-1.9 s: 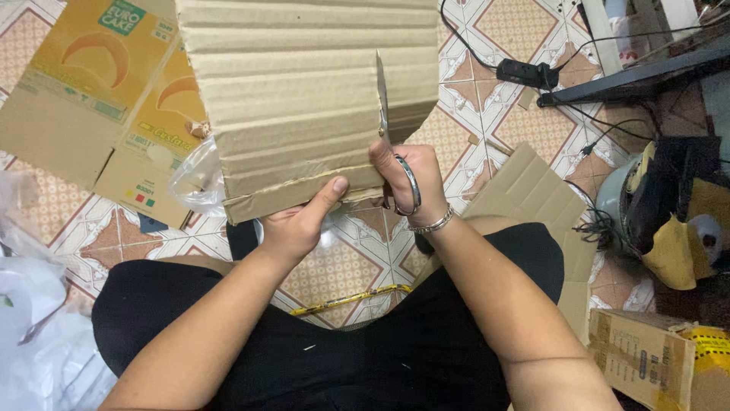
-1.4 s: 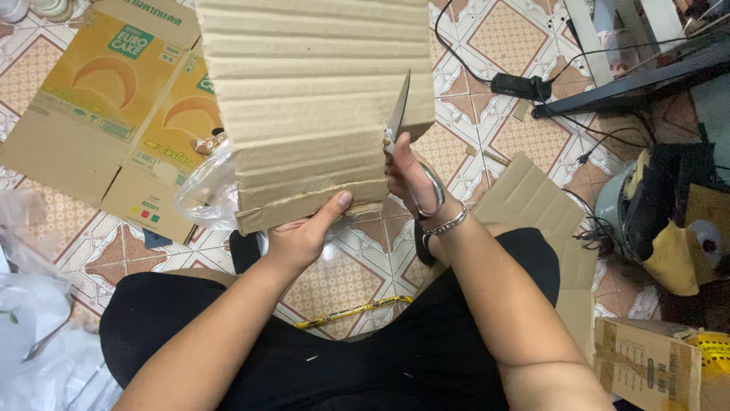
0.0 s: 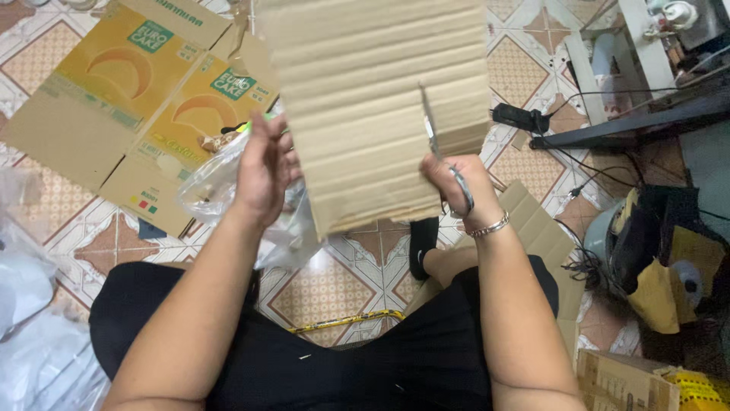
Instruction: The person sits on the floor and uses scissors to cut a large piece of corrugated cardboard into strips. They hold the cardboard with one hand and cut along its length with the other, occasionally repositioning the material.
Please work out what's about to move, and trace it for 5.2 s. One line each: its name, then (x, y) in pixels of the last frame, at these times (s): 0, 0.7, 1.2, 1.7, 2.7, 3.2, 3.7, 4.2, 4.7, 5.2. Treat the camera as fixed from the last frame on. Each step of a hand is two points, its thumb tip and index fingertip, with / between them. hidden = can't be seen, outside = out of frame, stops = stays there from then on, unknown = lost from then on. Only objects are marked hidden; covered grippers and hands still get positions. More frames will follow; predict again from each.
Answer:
large corrugated cardboard sheet: (376, 97) (329, 113) (329, 119) (325, 121) (333, 126) (332, 129) (312, 122) (248, 95) (339, 123) (324, 127)
metal scissors: (437, 151) (410, 168) (408, 165) (400, 161) (401, 151) (397, 160) (414, 162) (437, 165) (403, 145) (388, 148)
short narrow cardboard strip: (336, 225) (372, 267) (372, 267) (372, 267) (372, 267) (372, 267) (372, 267) (372, 267) hidden hidden
left hand: (255, 122)/(306, 118) (295, 132)/(288, 110) (302, 139)/(298, 114) (296, 135)/(287, 106) (305, 148)/(297, 122) (295, 130)/(299, 114) (266, 117)/(262, 109) (208, 87)/(197, 71) (318, 140)/(311, 117) (303, 139)/(300, 118)
right hand: (424, 156)/(439, 190) (395, 172)/(400, 198) (408, 165)/(415, 198) (391, 167)/(413, 202) (397, 155)/(386, 186) (385, 170)/(401, 192) (370, 167)/(372, 167) (443, 179)/(427, 197) (400, 148)/(397, 184) (380, 154)/(395, 192)

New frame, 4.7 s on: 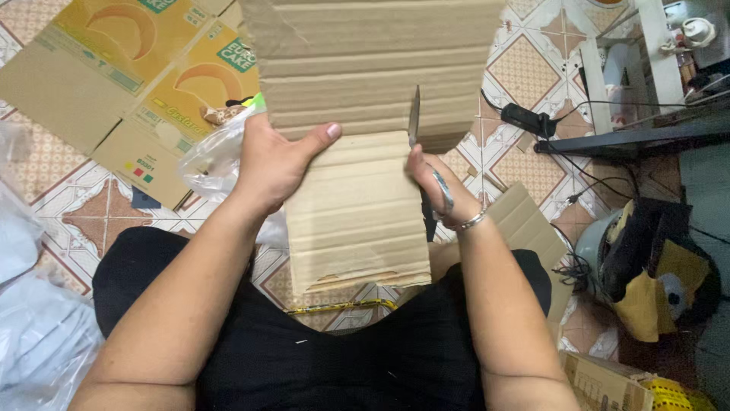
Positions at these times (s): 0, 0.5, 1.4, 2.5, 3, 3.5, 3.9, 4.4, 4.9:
large corrugated cardboard sheet: (359, 114) (343, 117) (345, 126) (358, 144) (346, 138) (347, 139) (341, 147) (336, 154) (353, 160)
metal scissors: (416, 143) (402, 145) (405, 151) (413, 150) (405, 154) (407, 158) (403, 152) (401, 161) (411, 147)
left hand: (337, 129)/(331, 106) (322, 127)/(318, 105) (323, 129)/(312, 102) (336, 148)/(322, 119) (329, 134)/(319, 114) (330, 133)/(319, 110) (325, 123)/(317, 100) (314, 124)/(306, 105) (335, 140)/(324, 115)
right hand: (415, 146)/(405, 182) (394, 150)/(404, 189) (397, 153)/(387, 187) (415, 150)/(376, 165) (410, 155)/(370, 175) (400, 162)/(392, 198) (393, 155)/(382, 189) (403, 169)/(397, 197) (406, 148)/(402, 187)

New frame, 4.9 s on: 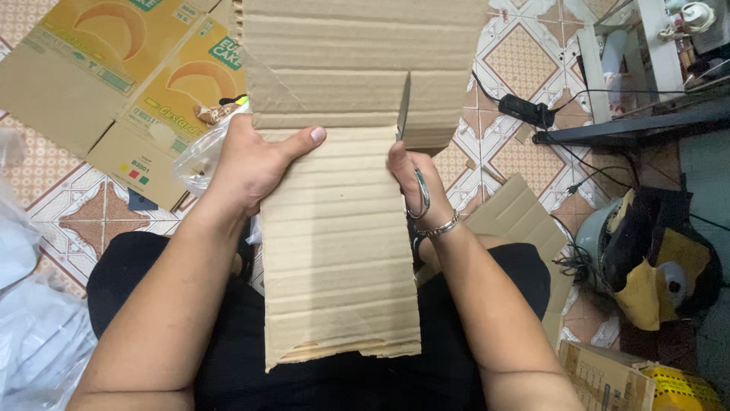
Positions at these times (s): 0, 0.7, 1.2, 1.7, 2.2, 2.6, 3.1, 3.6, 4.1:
large corrugated cardboard sheet: (342, 154) (340, 166) (343, 172) (344, 190) (342, 195) (343, 201) (330, 202) (332, 187) (333, 210)
left hand: (323, 134)/(311, 108) (322, 138)/(313, 117) (326, 141)/(317, 116) (332, 154)/(322, 127) (323, 136)/(315, 113) (324, 135)/(315, 111) (317, 145)/(307, 124) (299, 113)/(293, 95) (315, 123)/(303, 101)
right hand: (397, 141)/(395, 180) (414, 139)/(393, 181) (394, 142)/(393, 186) (403, 138)/(411, 180) (407, 135)/(412, 178) (394, 134)/(395, 179) (396, 143)/(378, 174) (402, 149)/(381, 188) (416, 138)/(381, 166)

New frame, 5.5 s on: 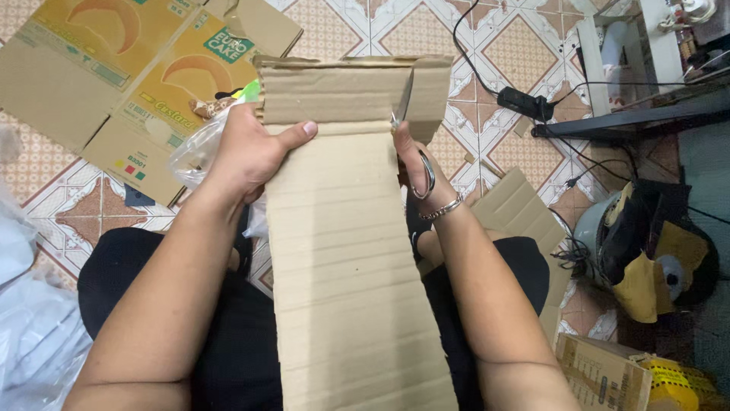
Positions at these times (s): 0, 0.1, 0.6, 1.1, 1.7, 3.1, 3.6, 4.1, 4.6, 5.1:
large corrugated cardboard sheet: (344, 223) (349, 221) (345, 221) (344, 235) (325, 178) (218, 76) (188, 79) (208, 97) (220, 99) (224, 103)
metal scissors: (400, 126) (401, 124) (398, 125) (405, 123) (413, 124) (428, 118) (397, 133) (399, 134) (407, 135) (413, 131)
left hand: (315, 129)/(311, 108) (315, 129)/(312, 110) (318, 114)/(304, 97) (324, 128)/(315, 105) (271, 84)/(266, 73) (342, 151)/(338, 136) (330, 140)/(325, 131) (343, 156)/(340, 147) (350, 166)/(344, 155) (355, 171)/(350, 161)
right hand: (405, 123)/(397, 165) (400, 125)/(403, 166) (384, 128)/(388, 163) (399, 120)/(394, 166) (399, 120)/(398, 154) (398, 135)/(396, 145) (385, 142)/(374, 173) (390, 136)/(374, 176) (394, 129)/(388, 170) (401, 122)/(389, 162)

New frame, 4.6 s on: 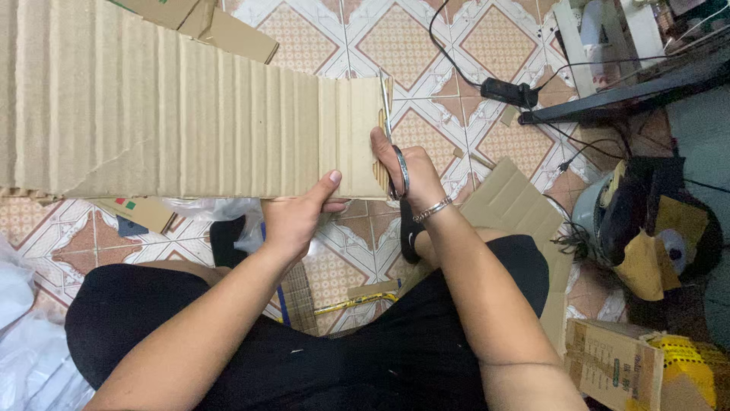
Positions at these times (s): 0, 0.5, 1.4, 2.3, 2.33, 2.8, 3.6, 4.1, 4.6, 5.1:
large corrugated cardboard sheet: (194, 120) (198, 124) (277, 88) (358, 24) (329, 40) (167, 89) (94, 102) (133, 111) (156, 113) (168, 115)
metal scissors: (389, 137) (395, 132) (432, 118) (509, 127) (498, 129) (420, 125) (355, 167) (359, 155) (371, 145) (381, 132)
left hand: (333, 174)/(327, 163) (339, 179)/(334, 169) (321, 172)/(320, 159) (263, 155)/(308, 134) (297, 169)/(324, 142) (270, 127)/(283, 128) (251, 111)/(250, 105) (283, 126)/(289, 128) (306, 145)/(306, 154) (315, 156)/(312, 151)
right hand: (374, 133)/(375, 173) (381, 126)/(375, 166) (406, 116)/(402, 133) (496, 82)/(484, 87) (479, 87)/(470, 91) (367, 130)/(371, 151) (338, 174)/(350, 198) (345, 160)/(357, 201) (362, 149)/(365, 193) (374, 141)/(365, 184)

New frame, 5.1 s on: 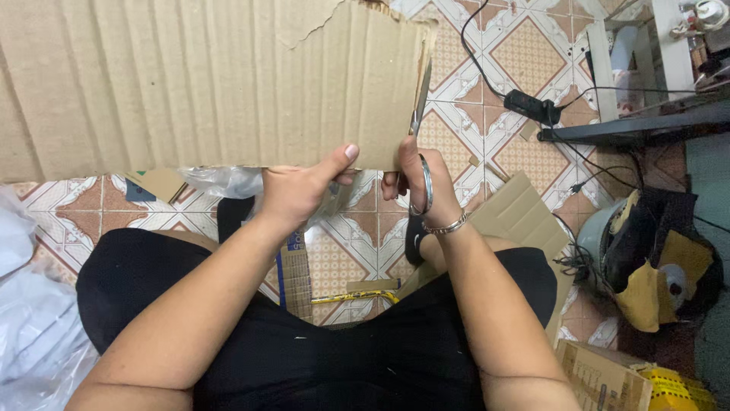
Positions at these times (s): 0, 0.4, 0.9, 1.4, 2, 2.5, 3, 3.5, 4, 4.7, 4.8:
large corrugated cardboard sheet: (211, 86) (228, 90) (223, 86) (234, 92) (241, 110) (253, 89) (177, 81) (136, 100) (172, 102) (181, 104) (181, 104)
metal scissors: (415, 131) (426, 130) (405, 150) (418, 137) (437, 124) (456, 118) (413, 166) (376, 165) (378, 150) stops
left hand: (350, 147)/(346, 141) (359, 161)/(355, 158) (343, 145)/(342, 144) (357, 156)/(354, 158) (367, 172)/(364, 166) (365, 178)/(359, 168) (320, 124)/(321, 123) (295, 102)/(299, 99) (328, 121)/(337, 122) stops
right hand: (409, 139)/(390, 181) (423, 134)/(395, 180) (389, 158)/(383, 188) (400, 140)/(388, 183) (432, 124)/(402, 171) (442, 112)/(419, 157) (400, 182)/(437, 181) (369, 175)/(366, 192) (367, 162)/(363, 178) (367, 163)/(367, 187) (367, 163)/(367, 186)

